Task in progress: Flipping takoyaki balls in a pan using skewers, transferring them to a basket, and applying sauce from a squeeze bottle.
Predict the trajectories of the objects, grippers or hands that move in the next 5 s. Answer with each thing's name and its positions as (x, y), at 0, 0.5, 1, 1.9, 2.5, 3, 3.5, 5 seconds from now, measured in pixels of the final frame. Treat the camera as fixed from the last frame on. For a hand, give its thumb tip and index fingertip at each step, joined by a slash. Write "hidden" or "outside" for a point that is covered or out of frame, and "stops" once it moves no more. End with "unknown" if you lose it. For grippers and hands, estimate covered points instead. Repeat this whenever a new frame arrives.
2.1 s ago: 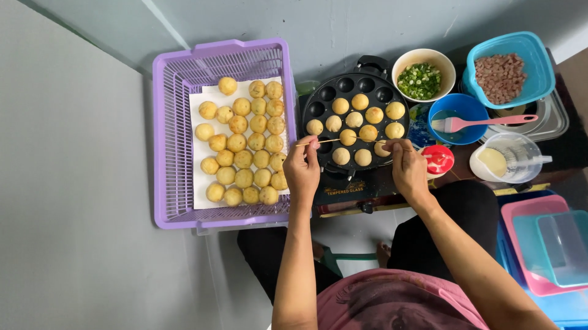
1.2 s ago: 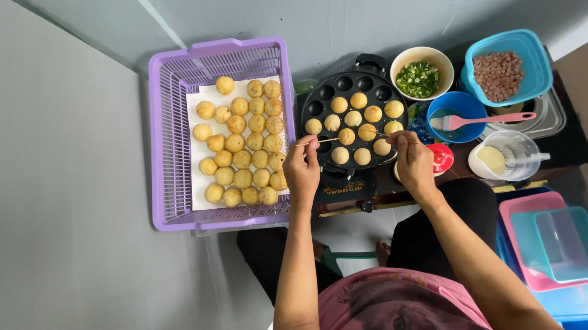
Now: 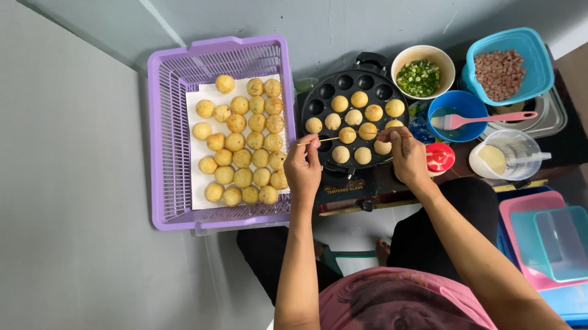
wooden skewer: (319, 141) (319, 141) (320, 141) (319, 141) (318, 140) (318, 140) (318, 140) (352, 118)
wooden skewer: (386, 135) (385, 135) (389, 139) (401, 128) (400, 134) (401, 112) (399, 111) (414, 98)
left hand: (315, 139)/(316, 135) (314, 139)/(316, 135) (314, 139)/(316, 135) (314, 140)/(316, 135) (314, 138)/(315, 134) (314, 138)/(315, 134) (314, 139)/(316, 135) (349, 115)/(350, 111)
right hand: (394, 130)/(381, 133) (394, 133)/(383, 137) (396, 137)/(386, 140) (411, 129)/(403, 132) (406, 131)/(398, 131) (410, 110)/(404, 110) (409, 108)/(402, 110) (442, 90)/(424, 93)

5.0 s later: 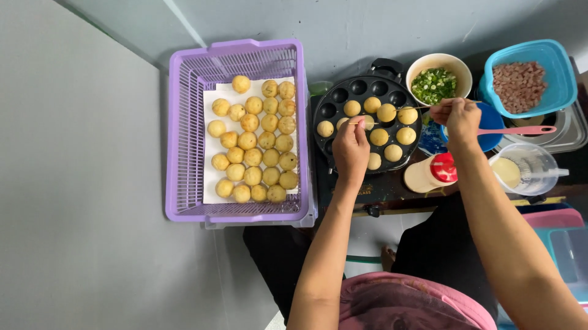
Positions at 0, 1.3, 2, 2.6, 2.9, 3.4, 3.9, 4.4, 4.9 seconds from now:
wooden skewer: (365, 124) hidden (208, 90) (350, 109) (357, 107) (353, 106) (249, 95) (202, 110) (219, 104)
wooden skewer: (430, 106) (230, 88) (327, 43) (383, 95) (382, 95) (405, 91) (366, 46) (238, 89) (235, 86)
takoyaki ball: (387, 113) (237, 90) stops
takoyaki ball: (372, 105) (372, 105) (372, 105) (364, 109) (370, 109) (367, 104) (307, 70) (249, 92) (246, 94)
left hand: (362, 121)/(364, 117) (194, 99)/(197, 94) (203, 94)/(206, 87) (347, 104)/(349, 101) (355, 104)/(357, 100) (352, 102)/(353, 100) (244, 99)/(246, 91) (197, 111)/(201, 104) (216, 106)/(219, 101)
right hand: (459, 99)/(440, 101) (229, 86)/(227, 87) (343, 28)/(335, 35) (387, 83)/(386, 91) (386, 85)/(385, 93) (433, 76)/(417, 82) (392, 29)/(374, 39) (242, 77)/(247, 90) (233, 77)/(239, 82)

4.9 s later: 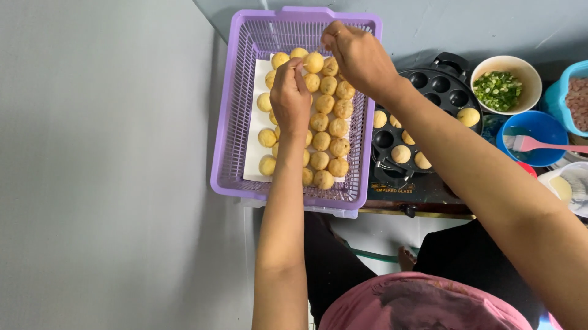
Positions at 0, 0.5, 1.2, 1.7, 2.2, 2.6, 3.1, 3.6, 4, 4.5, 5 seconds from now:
wooden skewer: (300, 65) (376, 68) (409, 101) (407, 97) (362, 66) (241, 84) (240, 77) (260, 76) (394, 112) (399, 119) (398, 120)
wooden skewer: (326, 46) (490, 42) (437, 90) (447, 91) (476, 50) (319, 52) (277, 67) (384, 42) (462, 105) (458, 110) (455, 110)
takoyaki ball: (414, 100) (414, 100) (409, 103) (402, 103) (394, 58) (279, 71) (257, 72) stops
left hand: (297, 67)/(300, 61) (374, 70)/(379, 63) (408, 97)/(412, 95) (406, 93)/(410, 91) (357, 72)/(362, 61) (234, 85)/(239, 77) (239, 80)/(243, 73) (258, 79)/(261, 72) (389, 114)/(395, 107) (397, 119)/(400, 114) (395, 120)/(398, 116)
right hand: (328, 35)/(329, 43) (500, 33)/(481, 42) (439, 87)/(439, 91) (473, 80)/(457, 85) (509, 41)/(488, 46) (334, 40)/(322, 48) (278, 68)/(272, 72) (411, 34)/(393, 37) (492, 90)/(478, 99) (474, 101)/(463, 107) (471, 102)/(461, 107)

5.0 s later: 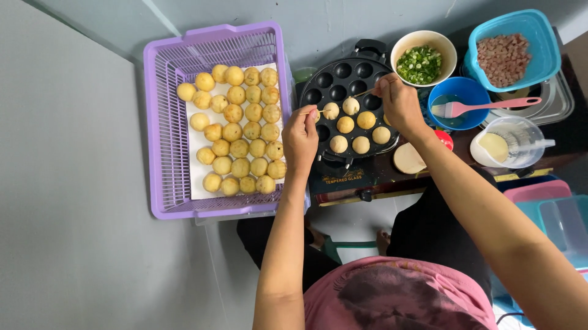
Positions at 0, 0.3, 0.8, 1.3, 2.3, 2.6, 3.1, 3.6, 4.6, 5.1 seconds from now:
wooden skewer: (317, 111) (317, 111) (340, 110) (342, 110) (319, 114) (321, 114) (304, 112) (301, 112) (335, 121) (352, 125)
wooden skewer: (372, 91) (376, 96) (379, 88) (379, 91) (360, 97) (359, 97) (346, 106) (338, 106) (382, 76) (401, 111)
takoyaki ball: (315, 116) (315, 116) (315, 116) (315, 116) hidden hidden (311, 115) (310, 115) (338, 92) (340, 90)
left hand: (314, 112)/(316, 107) (315, 111)/(317, 107) (334, 103)/(335, 102) (335, 101)/(336, 99) (314, 105)/(316, 104) (316, 106)/(318, 106) (303, 108)/(304, 104) (298, 107)/(299, 103) (331, 92)/(333, 88) (346, 123)/(349, 120)
right hand: (382, 80)/(377, 86) (385, 83)/(380, 90) (391, 77)/(385, 82) (392, 78)/(384, 86) (369, 86)/(362, 93) (377, 85)/(367, 92) (356, 100)/(349, 103) (354, 96)/(341, 101) (387, 71)/(385, 76) (406, 99)/(405, 107)

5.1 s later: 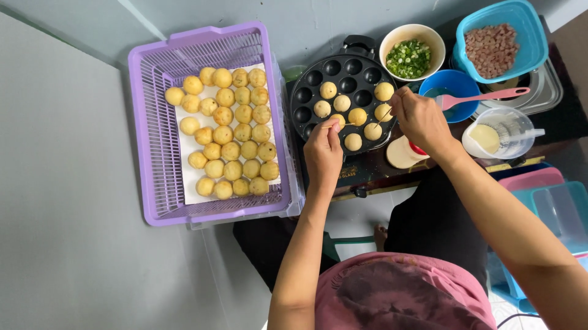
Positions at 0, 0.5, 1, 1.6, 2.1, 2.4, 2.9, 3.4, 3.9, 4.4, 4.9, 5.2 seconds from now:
wooden skewer: (342, 125) (343, 122) (340, 86) (353, 97) (364, 107) (356, 106) (363, 118) (351, 109) (364, 118) (359, 119) (344, 102) (354, 100)
wooden skewer: (391, 108) (406, 98) (366, 75) (406, 84) (410, 94) (419, 89) (419, 104) (422, 93) (411, 89) (395, 104) (399, 84) (397, 88)
takoyaki ball: (373, 131) (372, 126) (349, 83) stops
takoyaki ball: (383, 113) (383, 113) (383, 113) (383, 113) (384, 113) (385, 112) (382, 114) (380, 113) (385, 113) (383, 114) (363, 94) (363, 99)
left hand: (336, 123)/(339, 120) (337, 120)/(340, 117) (338, 83)/(340, 78) (342, 87)/(344, 81) (361, 106)/(362, 102) (354, 107)/(356, 103) (363, 115)/(364, 113) (347, 108)/(349, 104) (361, 115)/(364, 114) (358, 116)/(360, 115) (339, 102)/(341, 97) (355, 97)/(356, 93)
right hand: (395, 96)/(395, 104) (420, 79)/(410, 91) (371, 67)/(366, 71) (415, 66)/(415, 78) (425, 76)/(417, 86) (446, 67)/(434, 78) (454, 85)/(438, 92) (448, 78)/(432, 86) (422, 67)/(416, 81) (397, 92)/(398, 98) (428, 71)/(412, 78) (424, 73)/(410, 81)

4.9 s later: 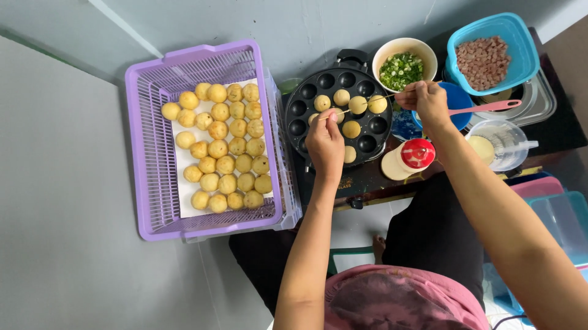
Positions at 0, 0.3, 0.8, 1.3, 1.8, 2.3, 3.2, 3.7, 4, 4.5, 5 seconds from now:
wooden skewer: (337, 114) (348, 111) (303, 120) (309, 142) (310, 152) (306, 140) (300, 122) (306, 121) stops
wooden skewer: (393, 94) (391, 99) (402, 101) (407, 163) (405, 172) (362, 199) (302, 124) hidden hidden hidden hidden
squeeze bottle with red cap: (408, 159) (408, 159) (408, 159) (408, 159) (408, 159) (408, 159) (411, 151) (370, 106) (370, 100) (361, 95) (361, 94)
left hand: (332, 114)/(334, 109) (349, 108)/(350, 104) (306, 118)/(308, 115) (308, 139)/(311, 135) (306, 151)/(309, 145) (363, 204)/(364, 205) (301, 122)/(301, 119) (305, 121)/(306, 120) (304, 121)/(306, 122) stops
right hand: (421, 81)/(406, 88) (418, 84)/(403, 91) (426, 87)/(413, 97) (440, 146)/(424, 156) (438, 172)/(429, 177) (358, 200)/(363, 201) (393, 165)/(428, 137) (375, 126)/(368, 84) (379, 116)/(358, 84) (368, 97)/(344, 85) (371, 103)/(341, 85)

